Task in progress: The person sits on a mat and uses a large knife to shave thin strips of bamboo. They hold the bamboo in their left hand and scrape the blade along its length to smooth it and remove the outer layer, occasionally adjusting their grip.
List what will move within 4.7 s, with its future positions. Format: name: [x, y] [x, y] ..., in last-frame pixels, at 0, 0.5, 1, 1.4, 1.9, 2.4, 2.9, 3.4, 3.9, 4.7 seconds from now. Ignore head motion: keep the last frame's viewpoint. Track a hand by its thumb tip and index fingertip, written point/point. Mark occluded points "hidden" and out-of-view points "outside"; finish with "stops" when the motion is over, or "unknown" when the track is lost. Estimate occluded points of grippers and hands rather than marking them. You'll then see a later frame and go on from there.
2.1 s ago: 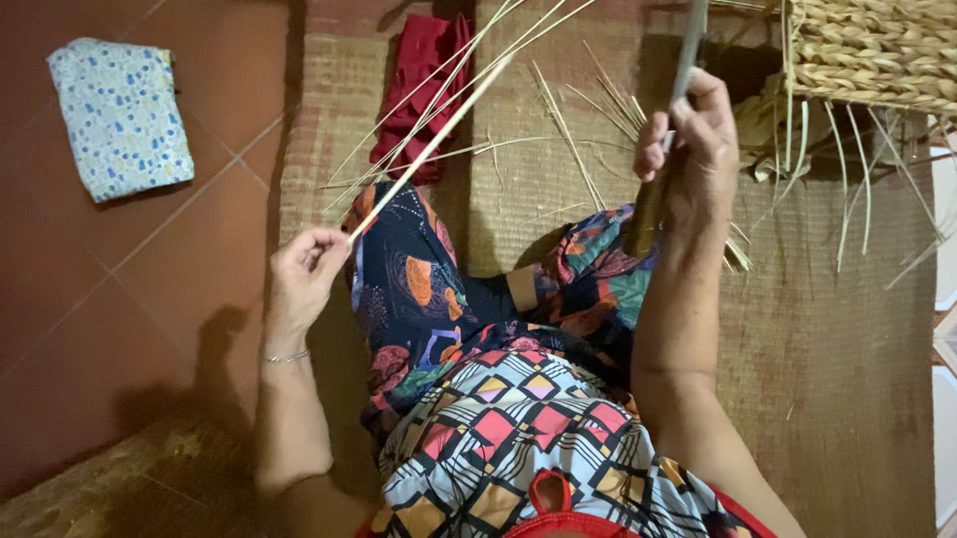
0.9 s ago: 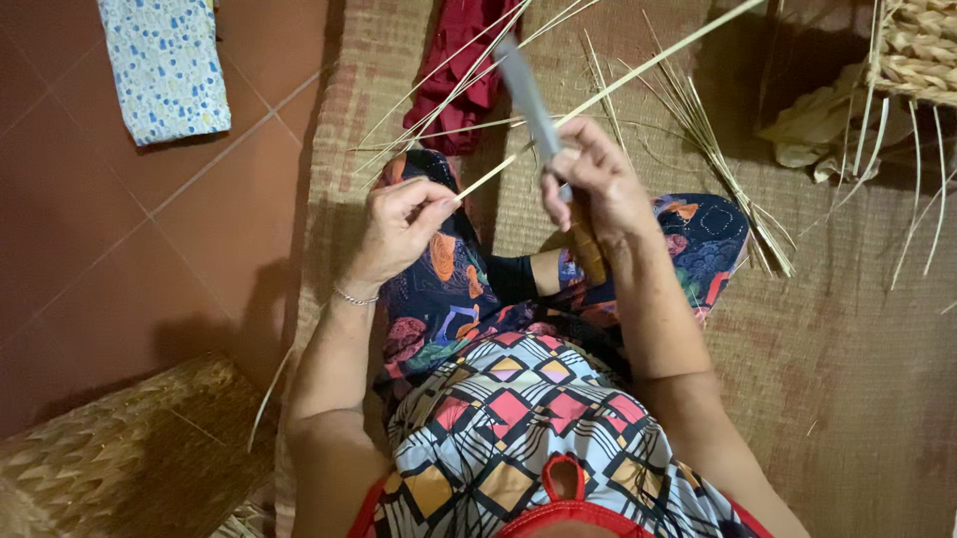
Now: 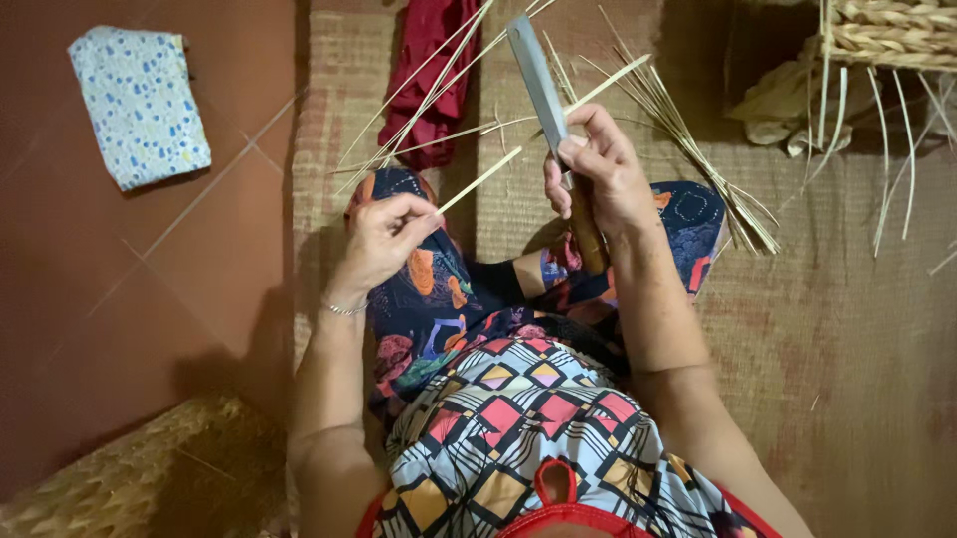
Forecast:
large knife with wooden handle: [559, 146] [652, 112] [499, 197] [545, 166] [638, 126] [544, 176] [621, 133] [568, 159] [511, 156] [513, 171]
long thin bamboo strip: [441, 211] [399, 208] [492, 178] [447, 208] [381, 238] [408, 234] [245, 172] [104, 166] [519, 105] [494, 162]
left hand: [437, 220]/[439, 218] [398, 218]/[400, 217] [465, 199]/[470, 198] [446, 211]/[454, 210] [409, 219]/[415, 217] [435, 220]/[439, 217] [268, 151]/[271, 151] [148, 138]/[137, 133] [450, 184]/[458, 169] [458, 191]/[455, 190]
right hand: [561, 144]/[560, 127] [644, 94]/[640, 78] [505, 194]/[487, 181] [550, 165]/[537, 154] [630, 117]/[614, 89] [548, 173]/[539, 157] [627, 127]/[614, 95] [570, 156]/[543, 116] [514, 158]/[503, 117] [517, 167]/[511, 159]

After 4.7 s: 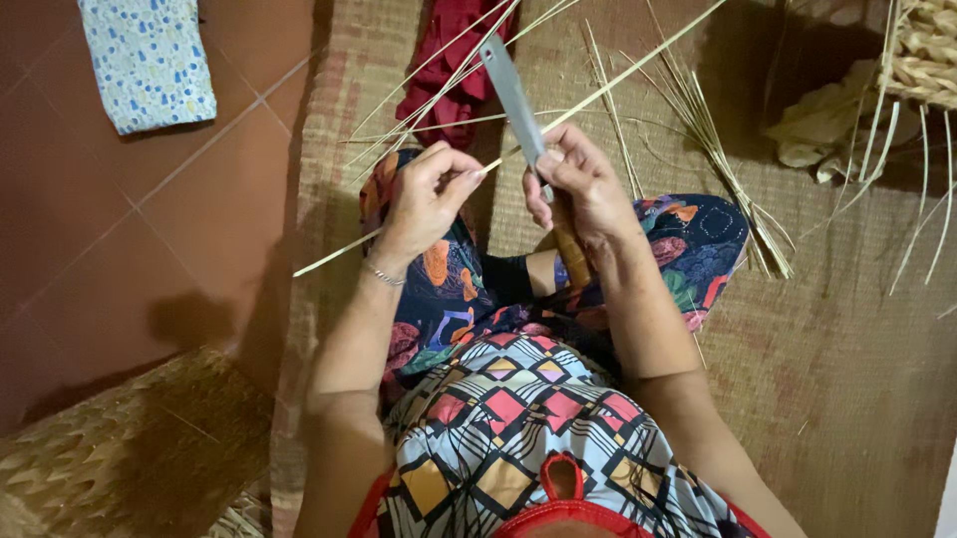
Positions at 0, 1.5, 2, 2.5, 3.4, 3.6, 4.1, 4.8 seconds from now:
large knife with wooden handle: [537, 161] [559, 147] [569, 150] [673, 122] [616, 142] [695, 125] [513, 192] [551, 163]
long thin bamboo strip: [516, 149] [433, 184] [427, 202] [366, 214] [460, 171] [410, 187] [524, 160] [507, 164]
left hand: [475, 175]/[473, 175] [409, 198]/[415, 192] [443, 199]/[443, 199] [395, 204]/[398, 201] [430, 184]/[426, 185] [419, 181]/[419, 179] [479, 179]/[480, 175] [447, 190]/[446, 188]
right hand: [542, 158]/[535, 149] [561, 148]/[559, 134] [576, 147]/[573, 135] [668, 111]/[667, 100] [618, 135]/[614, 117] [689, 112]/[692, 86] [521, 189]/[511, 169] [554, 163]/[551, 151]

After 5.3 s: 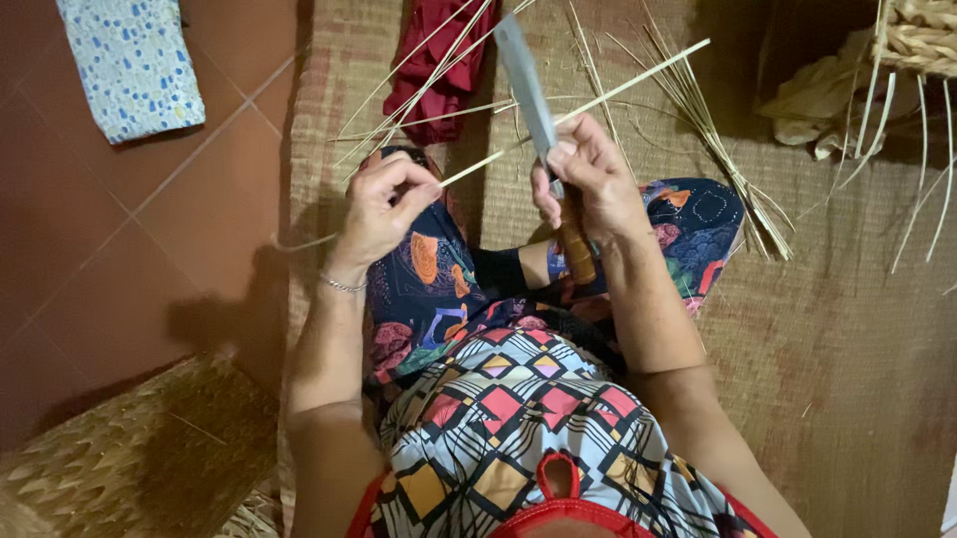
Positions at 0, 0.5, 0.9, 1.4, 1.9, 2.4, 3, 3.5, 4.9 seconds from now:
large knife with wooden handle: [546, 149] [593, 119] [658, 102] [538, 145] [671, 114] [555, 139] [664, 114] [541, 150] [471, 207]
long thin bamboo strip: [471, 169] [417, 185] [387, 184] [436, 177] [401, 179] [438, 179] [382, 193] [503, 145] [478, 178]
left hand: [436, 187]/[432, 189] [387, 205]/[384, 205] [364, 202]/[364, 201] [399, 200]/[396, 200] [379, 201]/[377, 200] [403, 198]/[399, 199] [359, 210]/[357, 211] [457, 168]/[457, 163] [446, 212]/[441, 212]
right hand: [555, 147]/[547, 133] [601, 118]/[597, 109] [654, 94]/[651, 84] [545, 144]/[534, 126] [667, 96]/[666, 103] [557, 137]/[551, 108] [658, 102]/[651, 97] [552, 150]/[537, 120] [481, 202]/[471, 196]

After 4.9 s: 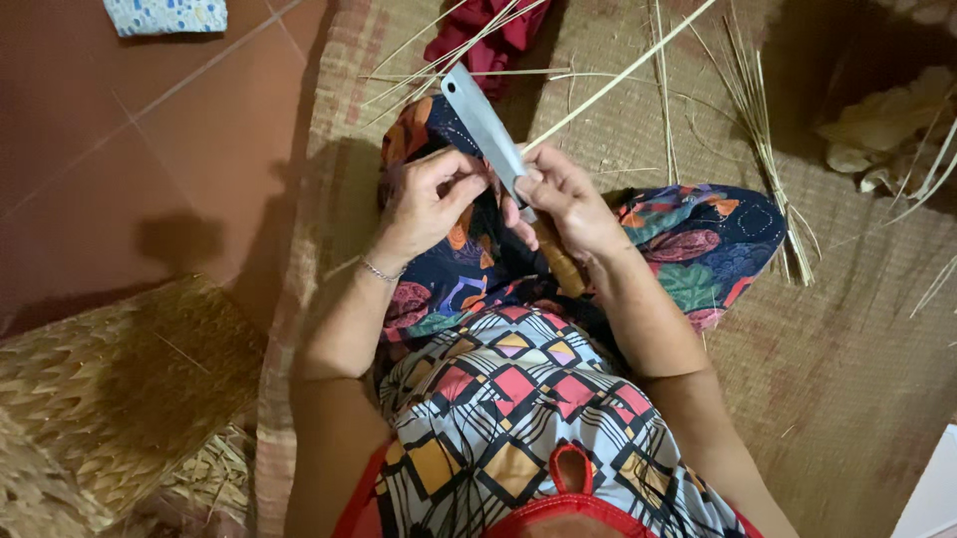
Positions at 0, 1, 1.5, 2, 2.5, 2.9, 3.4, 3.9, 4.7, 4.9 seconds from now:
large knife with wooden handle: [513, 179] [579, 142] [719, 106] [592, 149] [539, 144] [517, 160] [580, 132] [562, 137] [668, 113] [550, 161]
long thin bamboo strip: [523, 149] [488, 164] [362, 144] [242, 52] [547, 91] [520, 112] [508, 122] [500, 132] [385, 119] [420, 171]
left hand: [483, 180]/[477, 179] [449, 185]/[447, 186] [336, 171]/[335, 169] [241, 64]/[214, 62] [455, 129]/[467, 127] [480, 128]/[477, 118] [441, 147]/[440, 148] [459, 153]/[455, 157] [373, 132]/[375, 129] [452, 139]/[454, 137]
right hand: [525, 176]/[513, 167] [587, 145]/[562, 127] [724, 97]/[703, 59] [608, 146]/[570, 96] [545, 143]/[533, 97] [528, 162]/[513, 119] [584, 130]/[582, 94] [568, 141]/[565, 110] [669, 99]/[663, 73] [562, 163]/[548, 116]

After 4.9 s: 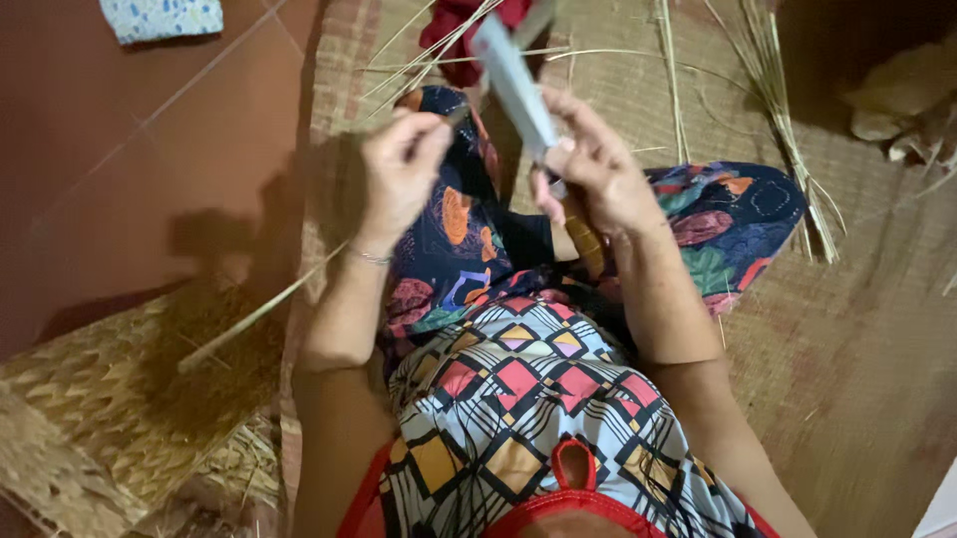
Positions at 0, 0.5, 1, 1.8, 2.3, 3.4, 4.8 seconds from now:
large knife with wooden handle: [541, 146] [551, 137] [577, 129] [585, 132] [525, 176] [533, 173] [776, 65]
long thin bamboo strip: [411, 164] [482, 152] [467, 170] [460, 176] [494, 172] [497, 148] [376, 89]
left hand: [441, 128]/[443, 127] [472, 154]/[471, 152] [448, 177]/[444, 179] [445, 186]/[442, 189] [490, 178]/[488, 174] [482, 152]/[476, 150] [359, 98]/[362, 93]
right hand: [553, 147]/[537, 99] [552, 142]/[544, 114] [583, 132]/[576, 117] [590, 129]/[583, 114] [534, 173]/[528, 162] [536, 165]/[530, 143] [796, 25]/[790, 28]

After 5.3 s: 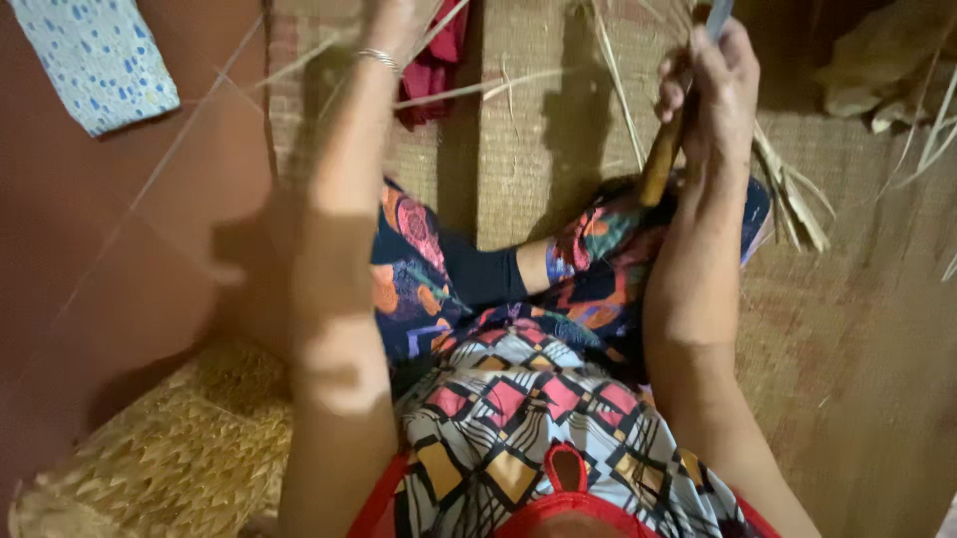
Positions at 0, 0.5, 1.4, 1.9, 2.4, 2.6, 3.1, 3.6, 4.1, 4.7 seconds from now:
large knife with wooden handle: [703, 60] [690, 61] [636, 100] [635, 200] [599, 218] [632, 211] [618, 165] [609, 177] [602, 188] [633, 195]
shorter thin bamboo strip: [426, 99] [426, 99] [392, 65] [404, 121] [425, 128] [427, 119] [433, 75] [445, 84] [448, 94] [449, 131]
right hand: [696, 33]/[694, 24] [697, 35]/[696, 26] [632, 91]/[648, 62] [651, 205]/[649, 118] [640, 205]/[582, 160] [681, 204]/[621, 117] [653, 171]/[580, 98] [642, 186]/[581, 114] [631, 204]/[599, 154] [664, 211]/[565, 148]

